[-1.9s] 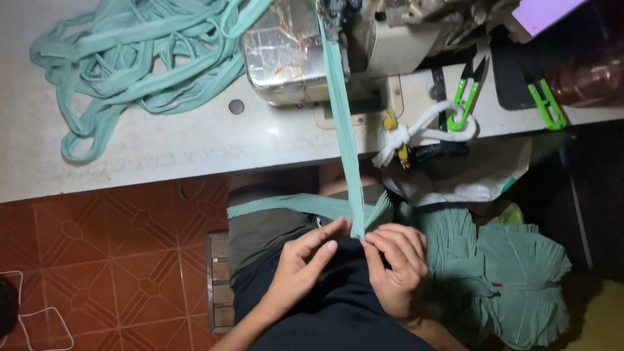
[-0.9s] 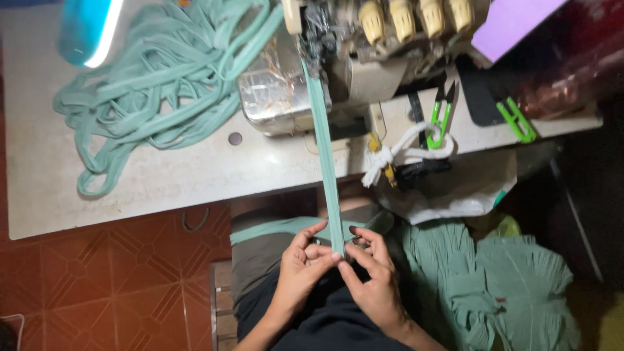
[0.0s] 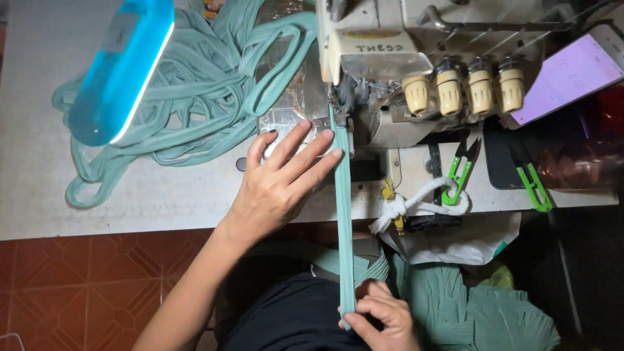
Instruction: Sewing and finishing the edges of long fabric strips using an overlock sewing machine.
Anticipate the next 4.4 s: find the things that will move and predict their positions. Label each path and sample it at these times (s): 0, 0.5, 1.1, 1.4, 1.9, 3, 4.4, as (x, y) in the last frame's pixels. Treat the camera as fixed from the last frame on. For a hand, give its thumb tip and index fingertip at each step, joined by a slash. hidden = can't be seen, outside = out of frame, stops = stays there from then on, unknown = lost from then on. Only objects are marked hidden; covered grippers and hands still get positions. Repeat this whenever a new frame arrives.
mint green fabric strip: (345, 239) (341, 200) (341, 165) (345, 182) (346, 218) (337, 253) (346, 247)
left hand: (312, 166)/(337, 152) (310, 168)/(336, 149) (329, 180)/(342, 148) (333, 196)/(346, 157) (319, 292)/(330, 280) outside (314, 173)/(337, 157)
right hand: (343, 313)/(344, 321) (340, 249)/(335, 258) (340, 178)/(333, 178) (343, 202)/(337, 196) (345, 298)/(345, 289) outside/(323, 333) (344, 343)/(339, 346)

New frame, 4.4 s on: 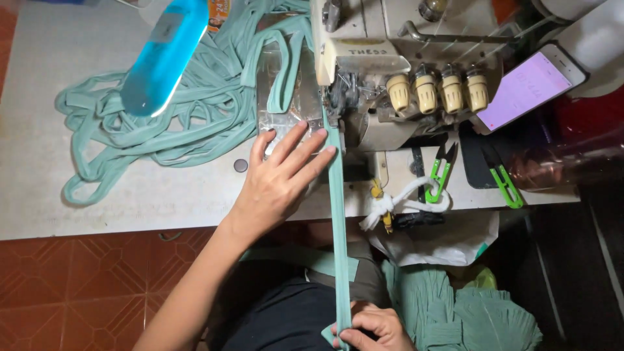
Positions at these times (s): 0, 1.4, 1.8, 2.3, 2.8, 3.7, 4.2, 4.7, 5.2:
mint green fabric strip: (339, 234) (329, 164) (331, 183) (334, 178) (333, 178) (333, 167) (330, 142) (339, 126) hidden
left hand: (310, 165)/(331, 148) (311, 179)/(325, 152) (330, 248)/(313, 228) (322, 234)/(317, 240) (323, 231)/(326, 232) (302, 178)/(329, 145) (302, 181)/(325, 151) (314, 161)/(335, 127) (277, 169)/(298, 159)
right hand: (338, 330)/(334, 334) (326, 199)/(320, 200) (334, 231)/(327, 215) (333, 241)/(330, 216) (337, 245)/(334, 222) (333, 223)/(327, 223) (330, 175)/(325, 172) (350, 138)/(344, 166) (352, 199)/(355, 235)

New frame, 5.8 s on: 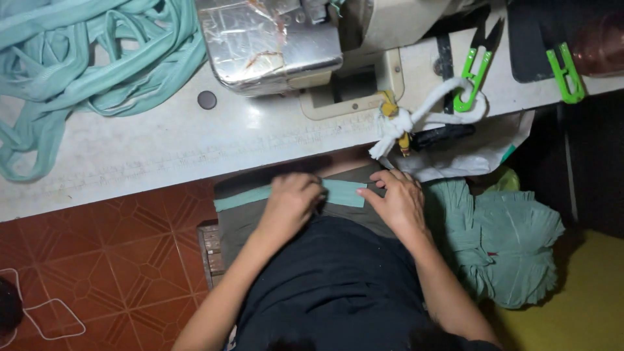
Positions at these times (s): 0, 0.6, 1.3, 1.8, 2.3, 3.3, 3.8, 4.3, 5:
mint green fabric strip: (327, 191) (292, 190) (223, 201) (305, 144) (303, 106) (314, 129) (326, 130) (320, 125) (326, 179)
left hand: (318, 198)/(316, 196) (354, 190)/(349, 190) (28, 252)/outside (288, 127)/(292, 96) (274, 21)/outside (288, 49)/(301, 30) (285, 69)/(298, 22) (294, 159)/(303, 94) (327, 242)/(329, 219)
right hand: (362, 192)/(372, 179) (377, 196)/(382, 182) (322, 205)/(313, 200) (333, 123)/(303, 94) (316, 153)/(305, 139) (320, 200)/(309, 197) (331, 203)/(318, 197) (326, 196)/(319, 179) (331, 246)/(338, 248)

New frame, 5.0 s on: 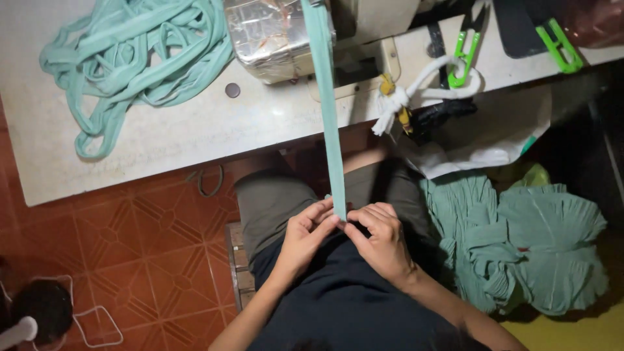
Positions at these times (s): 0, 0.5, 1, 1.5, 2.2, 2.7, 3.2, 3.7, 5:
mint green fabric strip: (334, 161) (330, 151) (341, 159) (335, 144) (326, 121) (318, 84) (306, 56) (333, 126) (343, 134)
left hand: (337, 218)/(339, 199) (341, 220)/(332, 197) (275, 101)/(270, 58) (279, 63)/(313, 24) (287, 71)/(305, 35) (287, 75)/(310, 36) (307, 87)/(303, 33) (281, 161)/(294, 146) (258, 102)/(271, 71)
right hand: (341, 222)/(347, 223) (343, 224)/(352, 199) (358, 270)/(351, 277) (363, 265)/(352, 270) (337, 194)/(325, 204) (327, 138)/(315, 147) (306, 77)/(303, 111) (340, 184)/(343, 180) (352, 239)/(351, 243)

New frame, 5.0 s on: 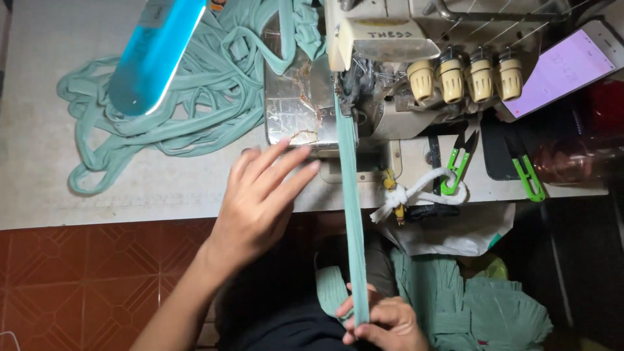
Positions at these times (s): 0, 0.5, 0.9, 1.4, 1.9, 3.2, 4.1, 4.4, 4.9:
mint green fabric strip: (353, 219) (344, 202) (347, 178) (345, 155) (348, 166) (344, 188) (342, 196) (345, 198) (346, 182)
left hand: (291, 188)/(312, 168) (313, 151)/(340, 137) (315, 156)/(342, 138) (324, 159)/(342, 137) (321, 180)/(337, 152) (355, 279)/(339, 252) (334, 275)/(347, 268) (331, 240)/(337, 222) (316, 158)/(341, 140)
right hand: (350, 328)/(347, 330) (336, 272)/(334, 288) (340, 219)/(338, 226) (341, 168)/(336, 170) (342, 203)/(342, 192) (346, 253)/(350, 241) (348, 265)/(348, 266) (342, 282)/(356, 289) (341, 253)/(354, 239)

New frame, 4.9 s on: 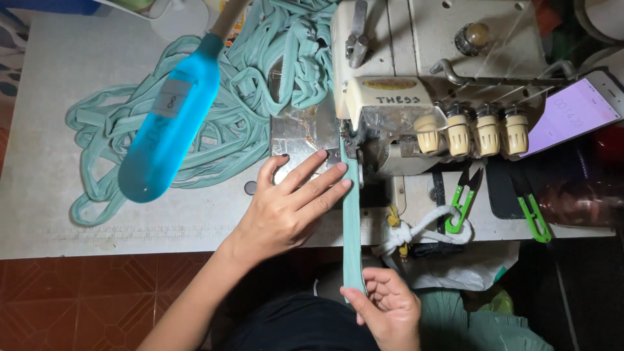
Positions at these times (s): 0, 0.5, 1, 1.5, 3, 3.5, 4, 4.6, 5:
mint green fabric strip: (351, 219) (349, 193) (346, 176) (350, 158) hidden hidden hidden hidden hidden
tangled pile of sewn mint strips: (200, 127) (200, 127) (200, 127) (200, 127) (161, 128) hidden hidden hidden hidden
handful of cut mint fabric strips: hidden hidden hidden hidden hidden (492, 341) (492, 341) (513, 345) (514, 334)
left hand: (322, 197)/(347, 182) (320, 203)/(344, 185) (313, 198)/(333, 180) (326, 194)/(348, 165) (254, 104)/(272, 68) unknown
right hand: (345, 291)/(359, 276) (346, 237)/(350, 221) (350, 199)/(348, 181) (373, 192)/(368, 173) (396, 283)/(392, 275) (476, 346)/(478, 345) (400, 323)/(418, 302) (428, 330)/(439, 327) outside

